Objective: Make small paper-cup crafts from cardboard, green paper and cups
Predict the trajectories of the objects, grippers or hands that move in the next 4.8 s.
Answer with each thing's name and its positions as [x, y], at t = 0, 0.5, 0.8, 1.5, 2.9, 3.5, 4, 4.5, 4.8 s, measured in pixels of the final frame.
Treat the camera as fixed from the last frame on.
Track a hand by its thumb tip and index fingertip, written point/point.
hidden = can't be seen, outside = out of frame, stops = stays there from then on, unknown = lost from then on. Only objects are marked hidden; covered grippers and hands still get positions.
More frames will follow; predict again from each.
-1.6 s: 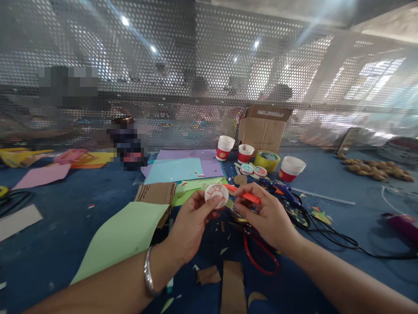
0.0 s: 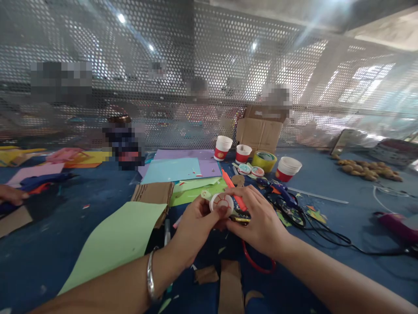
white disc with red pattern: [222, 204] [251, 161] [257, 165] stops
orange marker: [234, 190] [259, 153] [262, 160] [263, 181] [223, 198] [245, 193] [247, 185] [258, 183] [256, 184]
translucent pink marker cap: hidden [177, 222] [177, 222] [177, 222] [177, 222] [177, 222] [177, 222] [177, 222] [192, 214]
left hand: [233, 203]/[223, 205] [234, 214]/[224, 211] [235, 220]/[228, 212] [230, 215]/[225, 210] [226, 200]/[225, 199] [211, 195]/[210, 194] [219, 211]/[226, 208] [185, 204]/[187, 208] [179, 219]/[181, 222]
right hand: [229, 217]/[225, 197] [250, 168]/[254, 156] [256, 169]/[258, 160] [255, 183]/[253, 177] [234, 219]/[221, 214] [253, 203]/[246, 207] [259, 197]/[247, 198] [267, 193]/[256, 192] [266, 196]/[256, 195]

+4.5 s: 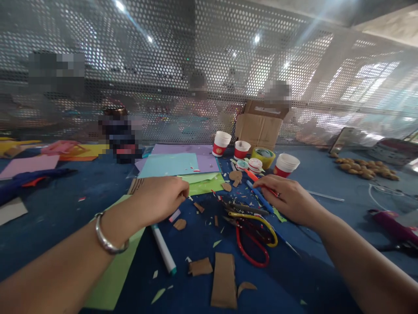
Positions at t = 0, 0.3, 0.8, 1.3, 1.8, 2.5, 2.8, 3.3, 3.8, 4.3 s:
orange marker: [255, 179] [253, 180] [243, 201] [245, 208] [243, 214] [241, 217] [241, 214] [242, 214] [245, 215] [245, 212]
translucent pink marker cap: [174, 215] [189, 208] [214, 195] [219, 205] hidden hidden hidden [215, 213] [217, 211] [219, 209]
left hand: [180, 198]/[183, 202] [174, 213]/[177, 216] [218, 195]/[221, 194] [224, 206]/[226, 203] [231, 208]/[227, 211] [232, 210]/[224, 216] [230, 203]/[226, 213] [230, 218]/[222, 215] [229, 206]/[227, 218] [232, 212]/[225, 209]
right hand: [263, 188]/[253, 188] [263, 191]/[252, 191] [251, 208]/[236, 198] [246, 213]/[233, 206] [242, 218]/[233, 214] [239, 220]/[230, 218] [238, 218]/[229, 216] [238, 217]/[231, 215] [241, 217]/[233, 214] [242, 215]/[236, 211]

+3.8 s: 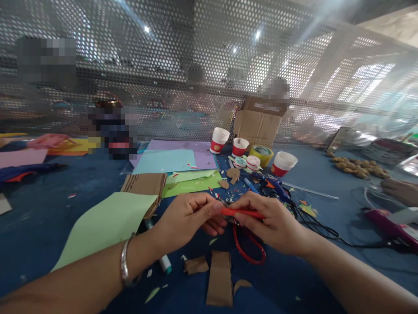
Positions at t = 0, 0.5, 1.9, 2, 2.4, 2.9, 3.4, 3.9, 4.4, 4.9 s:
orange marker: [242, 213] [242, 210] [241, 215] [241, 214] [243, 214] [240, 219] [237, 216] [252, 194] [252, 205] [252, 205]
translucent pink marker cap: [214, 209] [216, 206] hidden hidden hidden [214, 217] [212, 212] [232, 185] [235, 194] [235, 194]
left hand: [226, 204]/[224, 216] [229, 211]/[222, 207] [226, 208]/[220, 221] [225, 205]/[219, 220] [226, 209]/[221, 219] [226, 223]/[224, 222] [232, 224]/[219, 216] [216, 189]/[211, 183] [207, 188]/[207, 189] [189, 205]/[196, 204]
right hand: [238, 215]/[230, 212] [239, 213]/[233, 209] [232, 216]/[227, 216] [233, 215]/[227, 215] [234, 215]/[228, 214] [234, 220]/[229, 220] [232, 217]/[228, 217] [247, 193]/[246, 190] [252, 191]/[250, 191] [242, 182]/[236, 178]

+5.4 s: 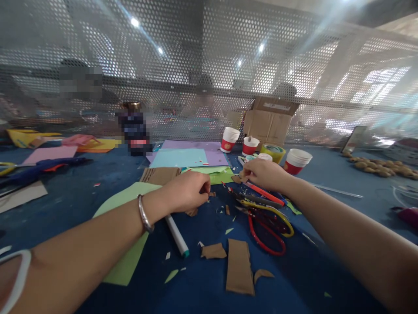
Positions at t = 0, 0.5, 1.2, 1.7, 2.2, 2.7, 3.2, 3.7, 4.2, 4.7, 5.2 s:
small brown cardboard disc: [244, 174] [239, 174] [228, 175] [230, 174] [226, 179] [236, 173] [247, 171] stops
left hand: [206, 194]/[207, 195] [210, 196]/[217, 196] [222, 181]/[221, 170] [237, 204]/[238, 189] [227, 172]/[230, 166] [218, 175]/[223, 162] [221, 190]/[228, 183] [222, 189]/[228, 183] [224, 190]/[228, 187] [225, 192]/[229, 190] [226, 193]/[231, 190]
right hand: [249, 175]/[246, 177] [235, 182]/[236, 180] [226, 176]/[230, 174] [229, 175]/[233, 175] [229, 177]/[235, 176] [238, 168]/[245, 170] [246, 164]/[247, 164] [266, 172]/[266, 173] [302, 178]/[306, 183] [291, 187]/[304, 195] [298, 188]/[304, 192]

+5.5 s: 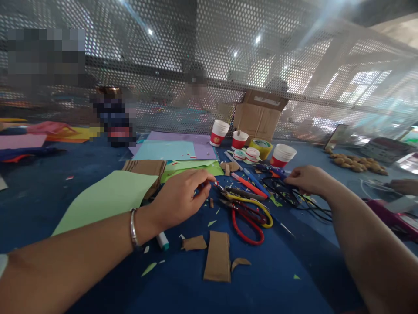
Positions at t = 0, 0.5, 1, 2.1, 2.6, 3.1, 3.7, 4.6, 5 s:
rectangular cardboard strip: [218, 256] [219, 258] [220, 302] [220, 301] [220, 295] [219, 296] [200, 246] stops
crescent cardboard scrap: [240, 262] [240, 262] [240, 262] [240, 262] [240, 262] [240, 262] [240, 262] [253, 280] [224, 237]
left hand: [209, 186]/[214, 183] [219, 253]/[219, 229] [232, 231]/[224, 224] [229, 253]/[221, 237] [216, 298]/[222, 269] [214, 300]/[223, 275] [213, 204]/[210, 198] [255, 286]/[240, 267] [237, 269]/[237, 270]
right hand: [285, 180]/[292, 185] [249, 192]/[252, 193] [234, 212]/[236, 214] [260, 172]/[258, 171] [244, 200]/[243, 202] [254, 193]/[254, 196] [250, 196]/[255, 199] [240, 198]/[245, 203] [235, 206]/[249, 213]

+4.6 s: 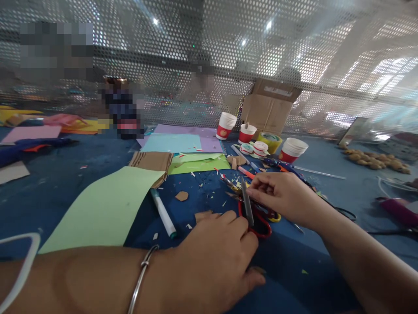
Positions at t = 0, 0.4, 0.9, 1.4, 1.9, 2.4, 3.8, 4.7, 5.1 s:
crescent cardboard scrap: [259, 270] [232, 231] [208, 195] stops
light green paper sheet: [104, 210] [104, 210] [104, 210] [104, 210] [104, 210] [104, 210] [205, 185] [190, 149] [187, 152]
corrugated cardboard sheet: [152, 162] [152, 162] [152, 162] [152, 162] [152, 162] [161, 172] [139, 182] stops
slim grey craft knife: [247, 203] [245, 201] [263, 185] hidden hidden hidden hidden hidden hidden
left hand: [262, 277]/[247, 257] [244, 259]/[243, 260] [210, 183]/[210, 188] [223, 199]/[218, 204] [188, 165]/[183, 170] [160, 187]/[158, 176] [202, 135]/[200, 134] [192, 131]/[194, 135] [192, 133]/[192, 136]
right hand: [248, 191]/[253, 197] [242, 199]/[257, 206] [257, 183]/[271, 190] [263, 186]/[272, 189] [263, 183]/[268, 186] [255, 178]/[263, 183] [246, 171]/[240, 173] [249, 180]/[252, 186] [248, 195]/[248, 195]

